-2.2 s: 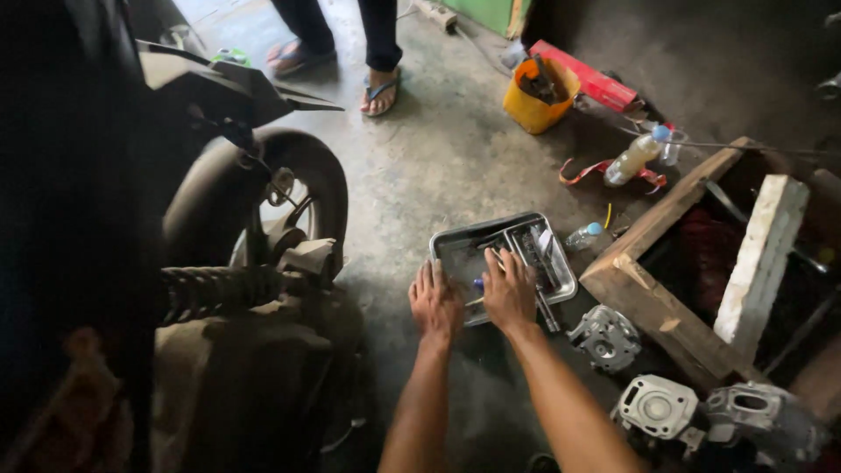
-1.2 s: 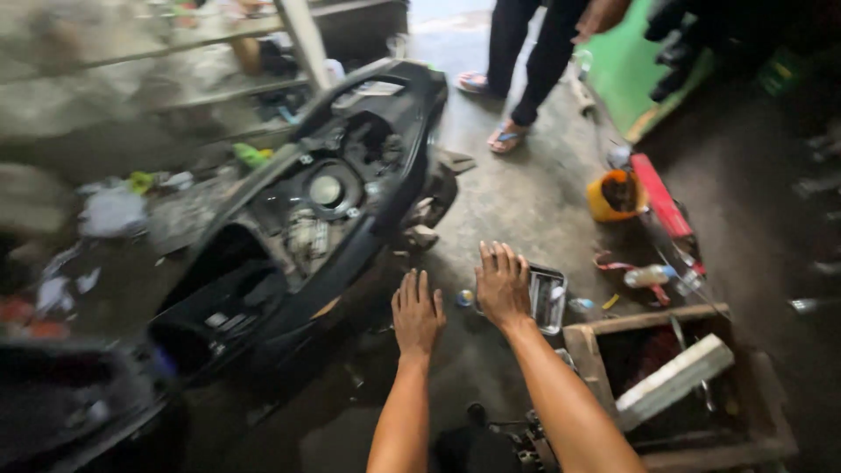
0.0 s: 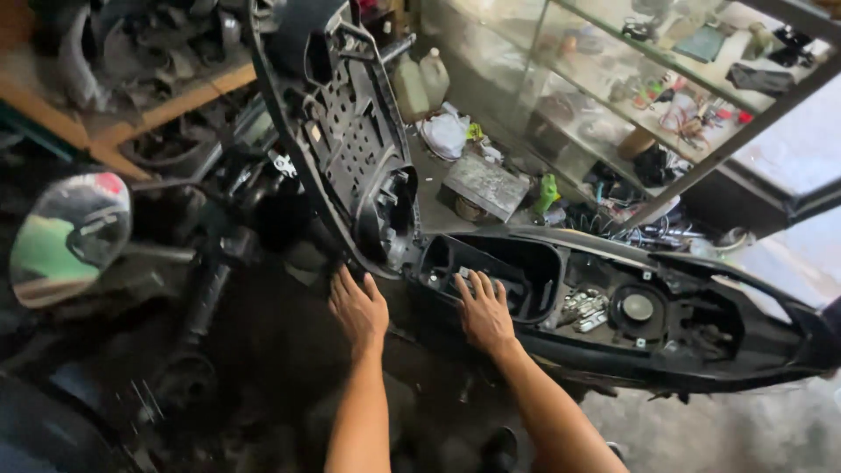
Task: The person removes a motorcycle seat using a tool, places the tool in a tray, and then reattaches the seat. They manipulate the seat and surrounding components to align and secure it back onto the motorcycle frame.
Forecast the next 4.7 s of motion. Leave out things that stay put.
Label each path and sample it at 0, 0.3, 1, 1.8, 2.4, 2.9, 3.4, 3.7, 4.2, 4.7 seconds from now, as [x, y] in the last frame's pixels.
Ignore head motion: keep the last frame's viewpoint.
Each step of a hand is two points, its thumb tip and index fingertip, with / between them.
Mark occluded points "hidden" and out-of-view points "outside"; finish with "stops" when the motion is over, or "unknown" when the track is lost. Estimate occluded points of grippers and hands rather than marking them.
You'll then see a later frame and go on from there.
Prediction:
left hand: [368, 278]/[342, 265] [418, 276]/[393, 262] [706, 326]/[701, 294] outside outside outside/[836, 240] [749, 260]/[731, 242] [714, 268]/[691, 259] [606, 261]/[579, 263] [540, 256]/[514, 265]
right hand: [459, 304]/[457, 276] [500, 282]/[499, 256] [773, 346]/[798, 320] outside outside outside outside [793, 220]/[783, 196] [653, 209]/[639, 188] [554, 197]/[538, 182]

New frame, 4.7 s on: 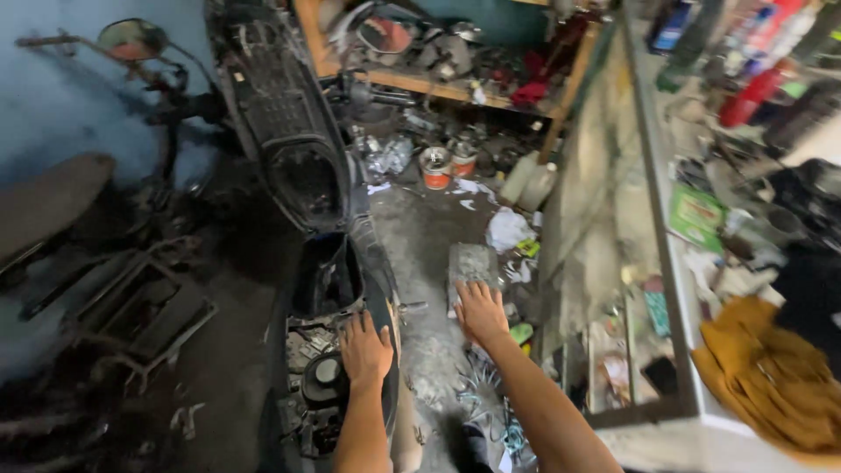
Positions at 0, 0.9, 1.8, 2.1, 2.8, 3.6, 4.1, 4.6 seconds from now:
black motorcycle seat: [281, 118] [281, 118] [281, 118] [281, 118] [172, 133] [154, 262] [186, 314] [210, 327]
left hand: [386, 328]/[365, 313] [340, 243]/[321, 240] [271, 167]/[255, 167] [259, 162]/[243, 162] [227, 211]/[201, 212] [222, 278]/[192, 292] [200, 326]/[160, 352] [180, 318]/[125, 343]
right hand: [456, 307]/[458, 283] [384, 210]/[381, 198] [308, 143]/[305, 130] [286, 142]/[283, 126] [236, 156]/[237, 139] [252, 234]/[235, 205] [272, 259]/[243, 234] [287, 275]/[248, 255]

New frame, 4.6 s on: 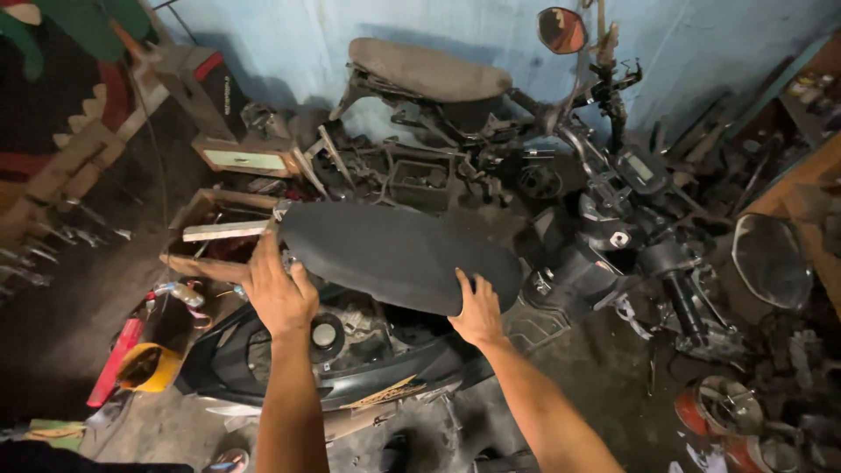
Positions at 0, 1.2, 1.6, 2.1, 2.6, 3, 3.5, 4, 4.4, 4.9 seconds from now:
black motorcycle seat: [394, 256] [394, 297] [411, 303] [442, 292] stops
motorcycle handlebar with mirrors: [618, 200] [618, 200] [618, 200] [618, 200] [618, 200] [618, 200] [618, 200] [708, 152] [670, 134] [626, 178]
left hand: [299, 264]/[272, 230] [292, 298]/[257, 312] [301, 300]/[271, 317] [405, 278]/[379, 272] [556, 296]/[540, 270] [611, 265]/[599, 240] [624, 233]/[615, 210] [652, 206]/[645, 182] [620, 187]/[608, 173] [616, 180]/[602, 158]
right hand: [450, 315]/[458, 269] [451, 339]/[454, 294] [484, 338]/[493, 299] [535, 337]/[554, 306] [602, 321]/[622, 301] [629, 270]/[648, 250] [689, 235]/[714, 218] [766, 209]/[813, 197] [791, 157]/[831, 135] [700, 157]/[723, 133]

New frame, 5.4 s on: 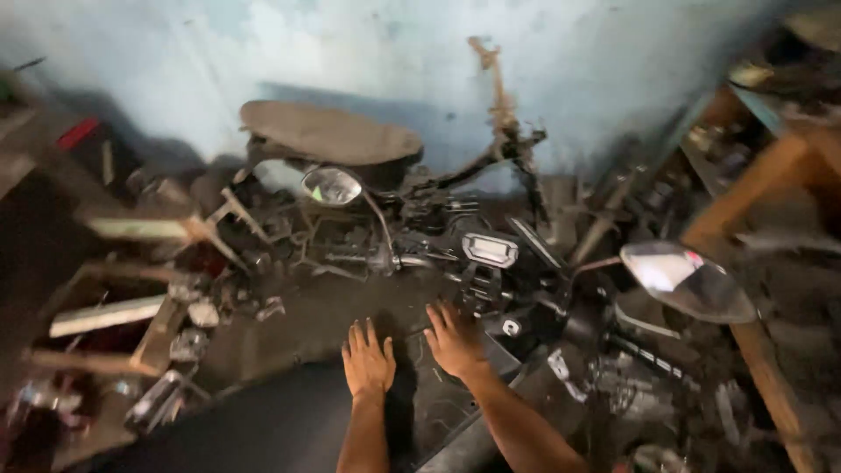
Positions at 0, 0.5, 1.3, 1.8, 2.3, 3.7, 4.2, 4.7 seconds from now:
black plastic cover panel: hidden hidden hidden hidden hidden [403, 387] [402, 380] [392, 374]
left hand: [389, 340]/[366, 319] [391, 391]/[362, 380] [353, 401]/[329, 385] [356, 394]/[332, 385] [384, 395]/[366, 384] [409, 407]/[400, 388] [411, 401]/[404, 387] [405, 399]/[402, 391]
right hand: [426, 329]/[429, 305] [435, 366]/[431, 339] [401, 375]/[401, 353] [389, 367]/[385, 348] [394, 362]/[390, 343] [400, 359]/[395, 353] [399, 353]/[393, 342] [385, 361]/[385, 351]

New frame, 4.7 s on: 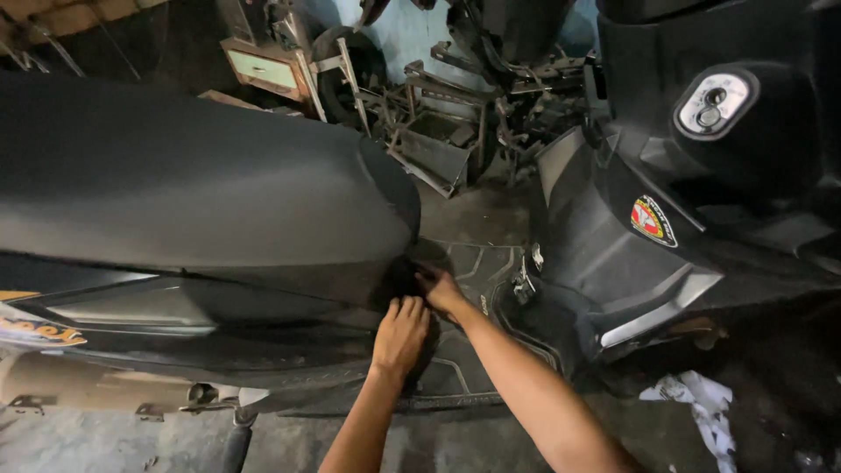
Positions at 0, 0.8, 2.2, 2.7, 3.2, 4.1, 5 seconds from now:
black plastic cover panel: [414, 292] [404, 302] hidden outside [342, 123] [387, 268] [379, 238]
left hand: [421, 321]/[421, 312] [395, 273]/[314, 285] unknown
right hand: [411, 277]/[414, 269] [393, 216]/[392, 232] unknown

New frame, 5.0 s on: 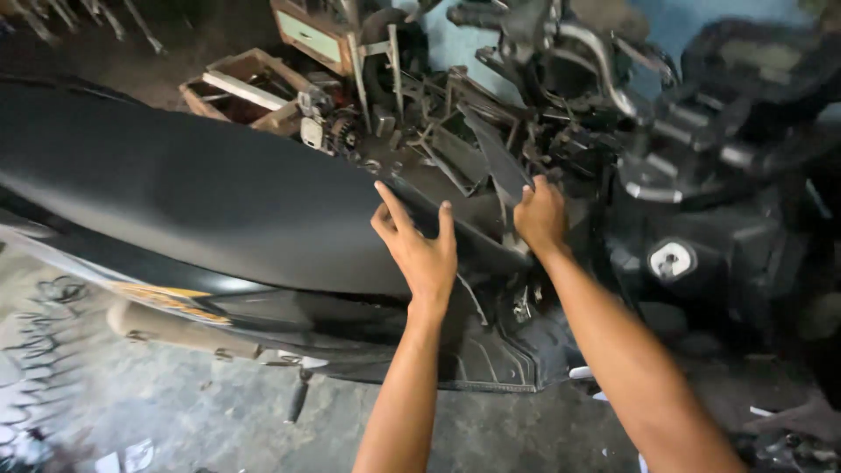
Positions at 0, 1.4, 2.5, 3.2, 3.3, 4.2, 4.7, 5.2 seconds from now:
black plastic cover panel: [486, 256] [524, 322] outside outside outside outside outside outside
left hand: [447, 209]/[377, 184] [454, 257]/[393, 235] outside/[781, 332] outside outside outside outside outside
right hand: [528, 192]/[530, 191] [591, 289]/[606, 247] outside outside outside outside outside outside

